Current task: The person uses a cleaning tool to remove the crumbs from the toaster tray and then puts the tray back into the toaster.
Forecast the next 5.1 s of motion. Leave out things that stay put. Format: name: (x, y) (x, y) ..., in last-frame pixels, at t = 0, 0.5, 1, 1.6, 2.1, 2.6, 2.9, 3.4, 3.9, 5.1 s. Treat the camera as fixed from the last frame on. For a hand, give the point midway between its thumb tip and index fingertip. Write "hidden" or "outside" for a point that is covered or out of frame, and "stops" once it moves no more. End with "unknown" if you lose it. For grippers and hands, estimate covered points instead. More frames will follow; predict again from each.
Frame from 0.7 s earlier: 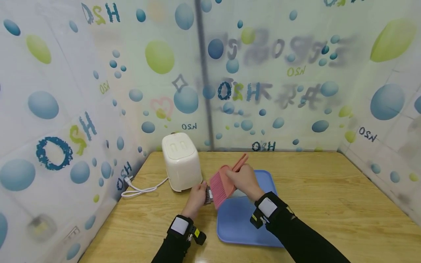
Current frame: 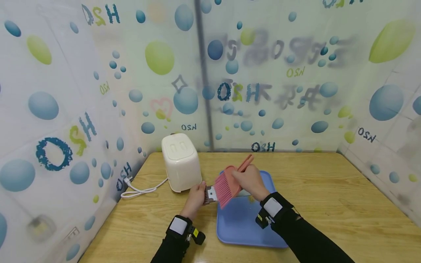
pink hand brush: (230, 182) (236, 182) (242, 181) (253, 180) (257, 179) (257, 170) (241, 168) (222, 179) (223, 181) (228, 183)
metal toaster crumb tray: (213, 194) (218, 193) (223, 192) (224, 191) (224, 191) (224, 191) (225, 192) (232, 193) (233, 194) (213, 194)
right hand: (239, 174) (244, 173) (251, 172) (261, 172) (266, 171) (265, 163) (250, 162) (229, 171) (228, 167) (233, 170)

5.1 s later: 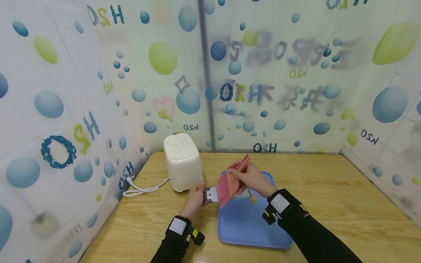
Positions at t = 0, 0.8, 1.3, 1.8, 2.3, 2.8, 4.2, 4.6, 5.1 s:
pink hand brush: (230, 183) (236, 182) (240, 181) (244, 180) (246, 180) (248, 179) (248, 174) (235, 175) (226, 181)
metal toaster crumb tray: (214, 194) (220, 194) (223, 192) (224, 192) (224, 192) (224, 192) (224, 192) (221, 193) (234, 194)
right hand: (234, 170) (242, 169) (245, 169) (249, 168) (253, 168) (256, 169) (255, 162) (240, 162) (230, 168)

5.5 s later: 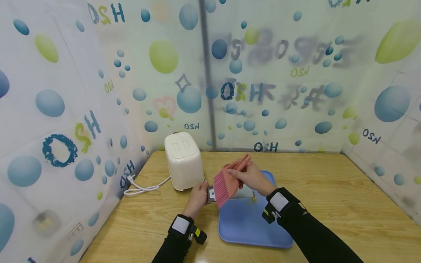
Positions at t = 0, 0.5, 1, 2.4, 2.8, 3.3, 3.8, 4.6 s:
pink hand brush: (228, 181) (231, 182) (235, 182) (248, 179) (249, 178) (251, 178) stops
metal toaster crumb tray: (236, 193) (216, 193) (219, 193) (226, 191) stops
right hand: (232, 169) (237, 169) (241, 168) (254, 167) (257, 166) (259, 166) stops

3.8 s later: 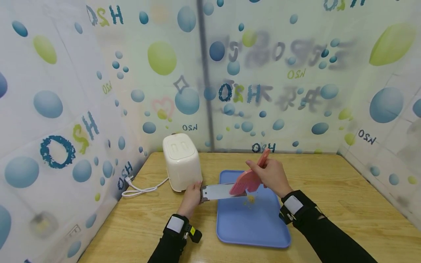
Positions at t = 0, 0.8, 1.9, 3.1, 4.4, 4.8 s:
pink hand brush: (249, 179) (251, 180) (227, 177) (224, 182) (233, 182) (236, 182)
metal toaster crumb tray: (223, 191) (223, 191) (230, 192) (234, 193) (217, 193) (219, 192)
right hand: (257, 168) (259, 167) (233, 162) (229, 169) (240, 169) (242, 168)

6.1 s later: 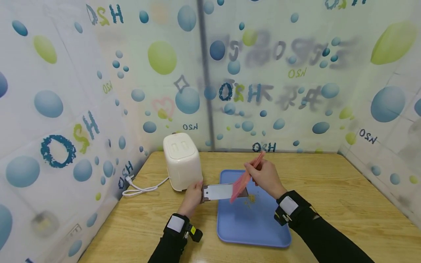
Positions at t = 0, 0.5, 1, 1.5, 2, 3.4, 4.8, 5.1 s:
pink hand brush: (244, 180) (246, 180) (249, 179) (249, 180) (249, 177) (224, 179) (232, 181) (234, 181)
metal toaster crumb tray: (224, 191) (224, 191) (223, 191) (222, 190) (222, 190) (233, 192) (215, 192) (216, 192)
right hand: (251, 167) (254, 168) (257, 168) (256, 168) (257, 164) (226, 165) (236, 167) (239, 167)

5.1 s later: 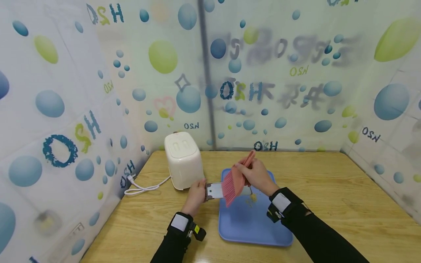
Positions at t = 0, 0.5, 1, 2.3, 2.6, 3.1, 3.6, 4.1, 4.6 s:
pink hand brush: (236, 180) (239, 181) (245, 180) (251, 181) (252, 178) (253, 179) (254, 179) (248, 171) (235, 173)
metal toaster crumb tray: (218, 191) (221, 191) (225, 191) (226, 191) (226, 191) (225, 191) (225, 191) (226, 191) (223, 192)
right hand: (240, 166) (244, 166) (252, 165) (260, 166) (261, 167) (262, 168) (262, 167) (258, 159) (239, 159)

